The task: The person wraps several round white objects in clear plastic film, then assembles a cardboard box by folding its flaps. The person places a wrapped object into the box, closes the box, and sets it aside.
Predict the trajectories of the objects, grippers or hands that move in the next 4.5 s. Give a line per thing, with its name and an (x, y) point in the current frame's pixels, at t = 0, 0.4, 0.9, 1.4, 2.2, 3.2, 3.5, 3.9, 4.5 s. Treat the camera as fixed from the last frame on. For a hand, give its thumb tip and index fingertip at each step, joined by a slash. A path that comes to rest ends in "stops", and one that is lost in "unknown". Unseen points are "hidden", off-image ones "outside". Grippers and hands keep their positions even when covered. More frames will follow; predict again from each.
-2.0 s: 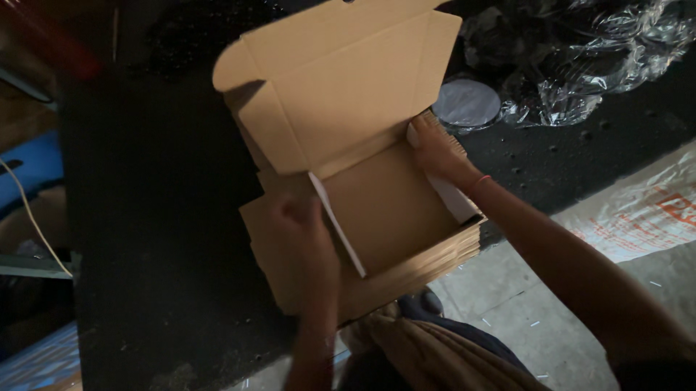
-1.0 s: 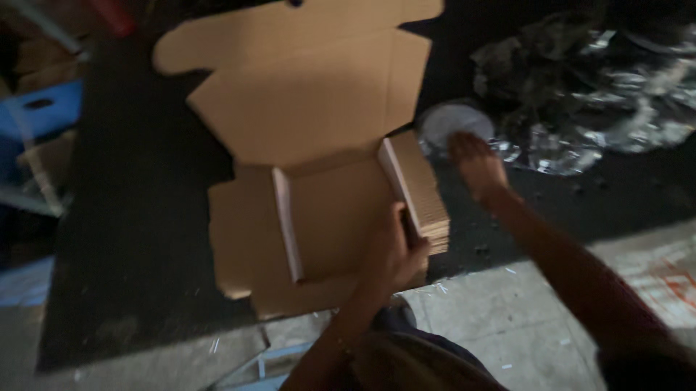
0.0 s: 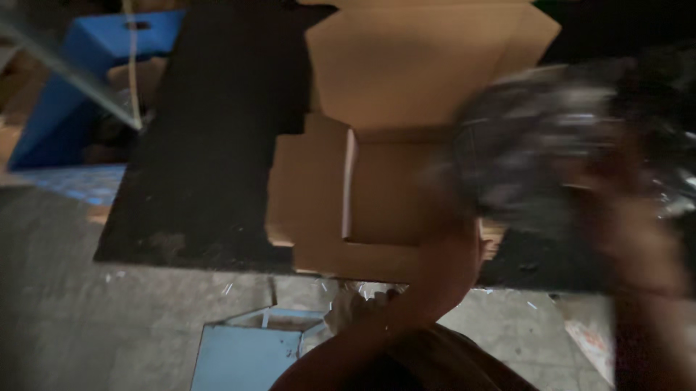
white cardboard mailer box with brown interior: (405, 157) (410, 143) (406, 145) (409, 142) (408, 195) (406, 136) (406, 133) (405, 128) (410, 131)
round object wrapped in plastic film: (527, 147) (406, 190) (411, 191) (401, 193) hidden hidden hidden hidden hidden
left hand: (493, 253)/(470, 238) (474, 252)/(472, 240) (414, 194)/(401, 183) (343, 82)/(327, 68) (337, 213)/(350, 188) (342, 104)/(313, 62) (337, 104)/(322, 93) (328, 56)/(318, 81) (335, 56)/(323, 82)
right hand: (555, 175)/(576, 132) (444, 180)/(448, 154) (455, 221)/(455, 185) (496, 100)/(523, 70) (486, 213)/(461, 182) (490, 108)/(506, 80) (503, 116)/(503, 88) (527, 71)/(519, 72) (516, 84)/(513, 80)

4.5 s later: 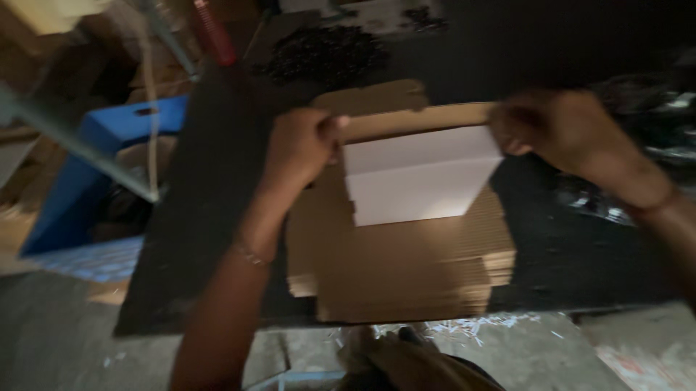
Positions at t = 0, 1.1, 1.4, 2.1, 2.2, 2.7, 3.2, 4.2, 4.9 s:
white cardboard mailer box with brown interior: (419, 172) (419, 172) (420, 174) (420, 169) (424, 173) (427, 180) (209, 226) (181, 250) (169, 259)
left hand: (346, 117)/(336, 139) (346, 143)/(345, 139) (346, 173)/(346, 145) (357, 187)/(348, 178) (365, 164)/(350, 162) (416, 182)/(394, 141) (168, 275)/(151, 243) (240, 292)/(208, 261) (263, 263)/(254, 251)
right hand: (503, 123)/(499, 119) (510, 145)/(504, 125) (505, 158)/(502, 130) (510, 142)/(511, 136) (518, 94)/(522, 102) (440, 130)/(432, 127) (420, 217)/(413, 214) (425, 257)/(423, 250) (335, 364)/(317, 329)

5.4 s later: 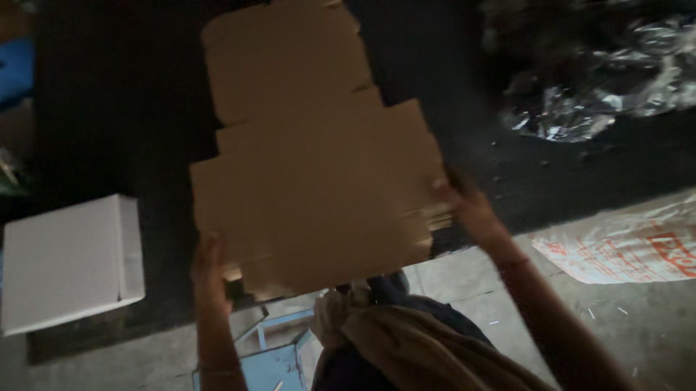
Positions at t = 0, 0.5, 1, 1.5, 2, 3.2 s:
stack of flat cardboard box blanks: (326, 212) (389, 178) (413, 187) (409, 225) stops
brown and white cardboard box blank: (315, 168) (388, 137) (416, 144) (399, 153) (390, 127) (394, 126)
left hand: (214, 243)/(211, 238) (273, 208)/(264, 199) (287, 204)/(264, 191) (308, 201)/(305, 187) (407, 185)/(369, 152) (357, 123)/(353, 99)
right hand: (439, 184)/(441, 164) (480, 157)/(476, 149) (491, 149)/(504, 120) (493, 149)/(481, 132) (422, 183)/(443, 132) (421, 106)/(422, 84)

